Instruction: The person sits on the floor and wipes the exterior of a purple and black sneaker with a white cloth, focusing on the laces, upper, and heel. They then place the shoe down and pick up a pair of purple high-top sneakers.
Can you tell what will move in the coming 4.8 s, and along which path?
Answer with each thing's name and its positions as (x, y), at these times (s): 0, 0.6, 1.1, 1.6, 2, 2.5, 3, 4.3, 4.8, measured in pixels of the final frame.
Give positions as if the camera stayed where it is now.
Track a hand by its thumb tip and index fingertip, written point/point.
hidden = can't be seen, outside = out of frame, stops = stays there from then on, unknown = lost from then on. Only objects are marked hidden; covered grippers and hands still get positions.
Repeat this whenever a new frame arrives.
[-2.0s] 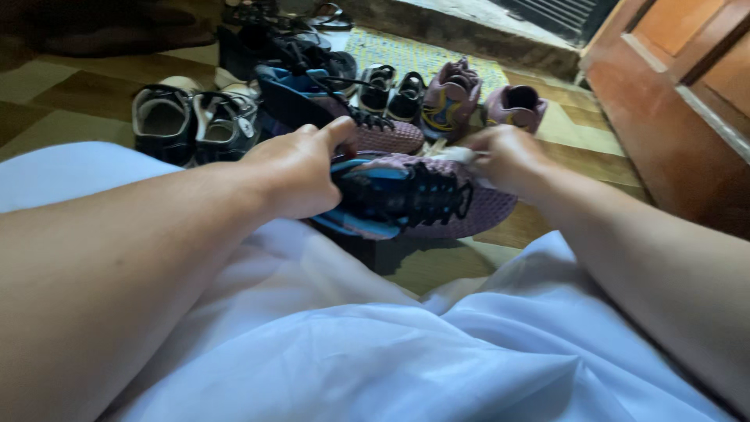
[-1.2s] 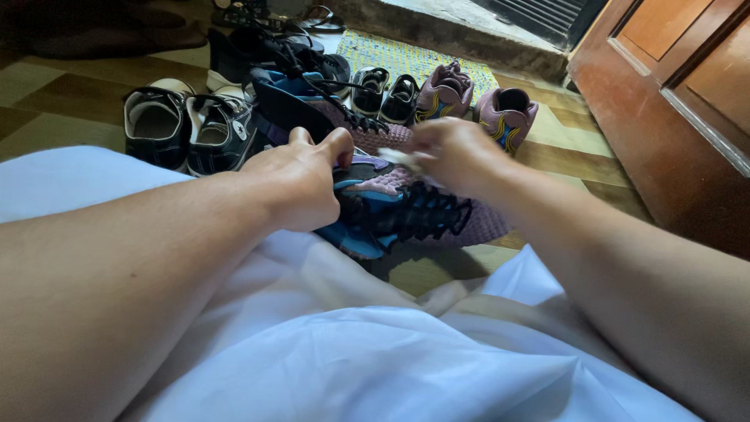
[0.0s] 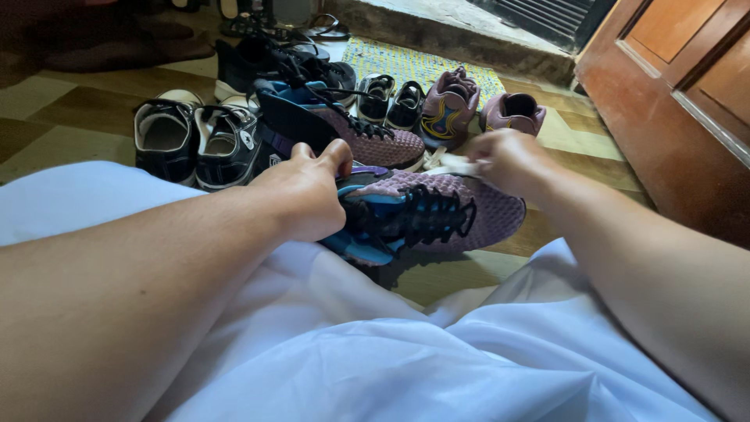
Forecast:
purple and black high-top sneaker: (416, 213) (402, 213) (406, 202) (386, 190) (384, 187) (382, 183) (383, 174) stops
white cloth: (455, 166) (401, 169) (449, 158) (463, 184) (469, 193) (450, 161) (466, 166) (391, 123) (390, 117)
left hand: (315, 210)/(343, 172) (325, 208)/(345, 170) (326, 192)/(349, 165) (375, 155)/(341, 126) (360, 174)/(332, 130) (356, 130)/(317, 109) (346, 120)/(309, 117) (337, 104)/(322, 120) (334, 100)/(325, 122)
right hand: (481, 169)/(471, 161) (416, 167)/(407, 164) (465, 160)/(459, 156) (464, 186)/(465, 180) (467, 188)/(469, 181) (448, 162)/(448, 151) (459, 162)/(465, 154) (393, 125)/(388, 111) (393, 117)/(387, 105)

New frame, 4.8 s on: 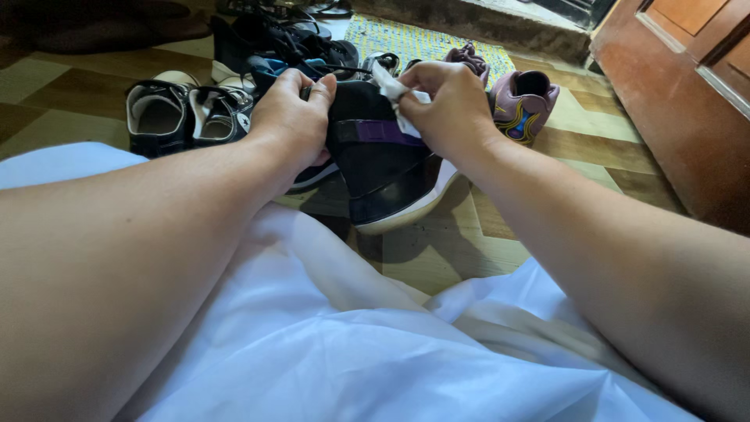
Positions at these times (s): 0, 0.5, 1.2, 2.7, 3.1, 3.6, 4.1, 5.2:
purple and black high-top sneaker: (382, 156) (386, 156) (384, 154) (389, 160) (383, 165) (393, 177) stops
white cloth: (395, 96) (442, 135) (445, 140) (467, 127) (424, 160) (461, 165) (476, 175) (431, 150)
left hand: (336, 76)/(326, 100) (332, 76)/(318, 100) (332, 77)/(316, 97) (334, 83)/(319, 107) (333, 88)/(317, 107) (351, 101)/(325, 100) (348, 117)/(346, 138) (343, 144)/(350, 144)
right hand: (398, 96)/(393, 83) (436, 136)/(439, 125) (452, 145)/(455, 138) (467, 131)/(470, 118) (429, 170)/(430, 156) (456, 158)/(462, 154) (474, 177)/(478, 165) (433, 158)/(434, 148)

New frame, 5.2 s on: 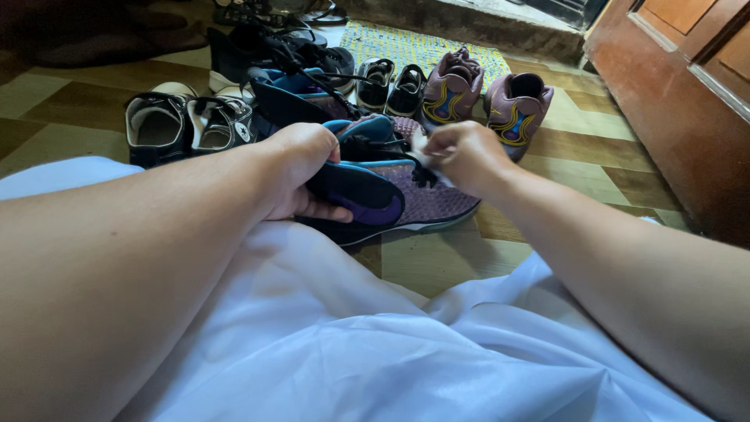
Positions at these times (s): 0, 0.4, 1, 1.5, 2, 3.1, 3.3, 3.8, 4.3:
white cloth: (427, 156) (445, 159) (429, 158) (421, 155) (427, 156) (423, 161) (442, 158) (439, 157) (431, 154)
left hand: (338, 154)/(345, 154) (336, 155)/(346, 154) (335, 157)/(347, 154) (337, 156)/(349, 152) (336, 155)/(350, 151) (339, 156)/(350, 154) (338, 155)/(350, 154) (342, 152)/(351, 161) (351, 143)/(372, 147)
right hand: (429, 164)/(429, 154) (452, 169)/(448, 157) (438, 170)/(432, 160) (428, 165)/(424, 155) (437, 168)/(428, 156) (422, 166)/(415, 155) (455, 165)/(441, 157) (455, 164)/(439, 157) (438, 159)/(435, 146)

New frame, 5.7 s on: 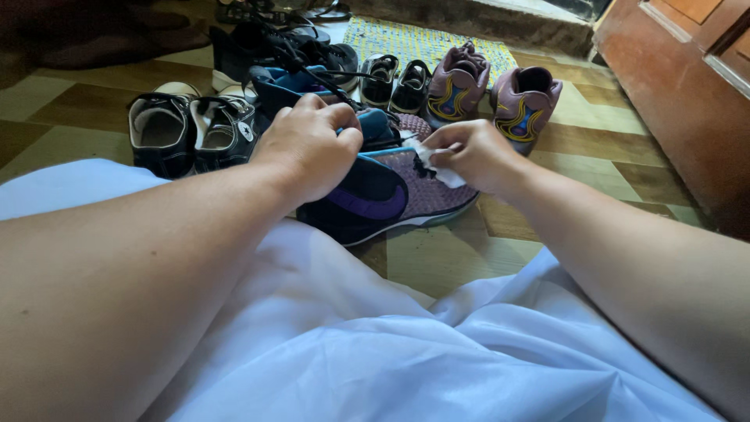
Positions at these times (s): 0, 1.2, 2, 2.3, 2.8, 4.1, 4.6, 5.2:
purple and black high-top sneaker: (387, 185) (404, 209) (405, 203) (409, 200) (404, 201) (394, 180) (403, 149) (399, 131)
purple and black high-top sneaker: (307, 94) (342, 108) (343, 103) (357, 110) (350, 113) (293, 123) stops
white cloth: (431, 162) (386, 116) (391, 113) (479, 127) (413, 134) (527, 160) (483, 120) (451, 78)
left hand: (352, 134)/(358, 131) (333, 172)/(346, 133) (346, 178)/(353, 135) (348, 180)/(353, 137) (345, 173)/(348, 134) (365, 147)/(341, 122) (355, 80)/(335, 105) (341, 68)/(341, 105)
right hand: (440, 164)/(434, 153) (394, 117)/(383, 99) (396, 116)/(394, 107) (464, 118)/(467, 111) (419, 141)/(418, 140) (529, 149)/(532, 139) (488, 126)/(485, 116) (453, 77)/(448, 64)

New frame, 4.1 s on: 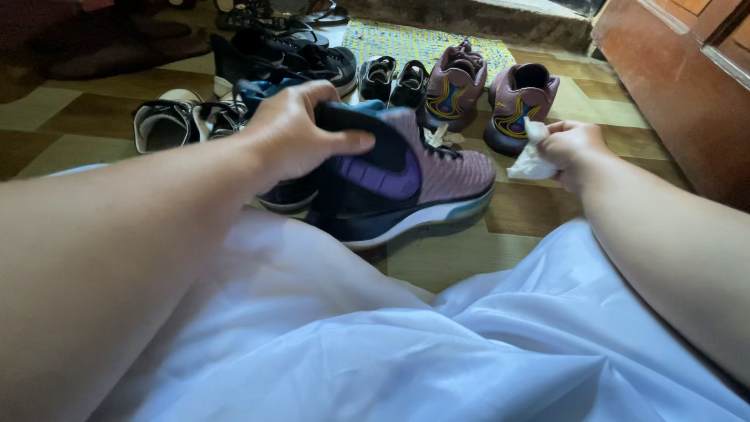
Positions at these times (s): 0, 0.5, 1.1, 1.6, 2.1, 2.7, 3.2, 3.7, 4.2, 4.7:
purple and black high-top sneaker: (396, 178) (404, 147) (400, 130) (406, 118) (425, 107) (402, 112) stops
white cloth: (532, 155) (485, 115) (449, 74) (447, 48) (449, 78) (452, 105) (465, 116) (436, 94) (458, 122) (498, 154)
left hand: (366, 146)/(342, 123) (354, 80)/(335, 106) (340, 69)/(341, 106) (337, 72)/(353, 110) (350, 75)/(374, 110) (362, 104)/(374, 139) (347, 102)/(373, 134) (341, 108)/(368, 140) (339, 110)/(371, 138) (336, 109)/(370, 135)
right hand: (533, 143)/(536, 133) (490, 122)/(487, 111) (451, 73)/(446, 60) (472, 54)/(460, 49) unknown

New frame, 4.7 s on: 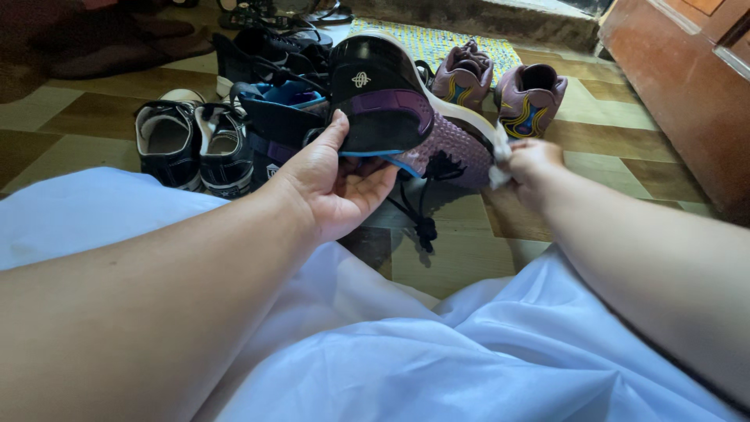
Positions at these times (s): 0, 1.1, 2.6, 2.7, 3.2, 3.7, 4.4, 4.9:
purple and black high-top sneaker: (404, 115) (371, 73) (386, 106) (385, 106) (391, 104) (371, 104) stops
white cloth: (500, 156) (342, 118) (383, 99) (395, 98) (435, 114) (369, 77) (365, 90) (371, 98)
left hand: (338, 108)/(373, 135) (329, 113)/(374, 116) (330, 118)/(366, 126) stops
right hand: (492, 153)/(497, 144) (376, 129)/(353, 117) (425, 107)/(386, 96) (435, 104)/(397, 93) (444, 122)/(424, 107) (409, 91)/(380, 73) (394, 102)/(361, 85) (380, 107)/(359, 98)

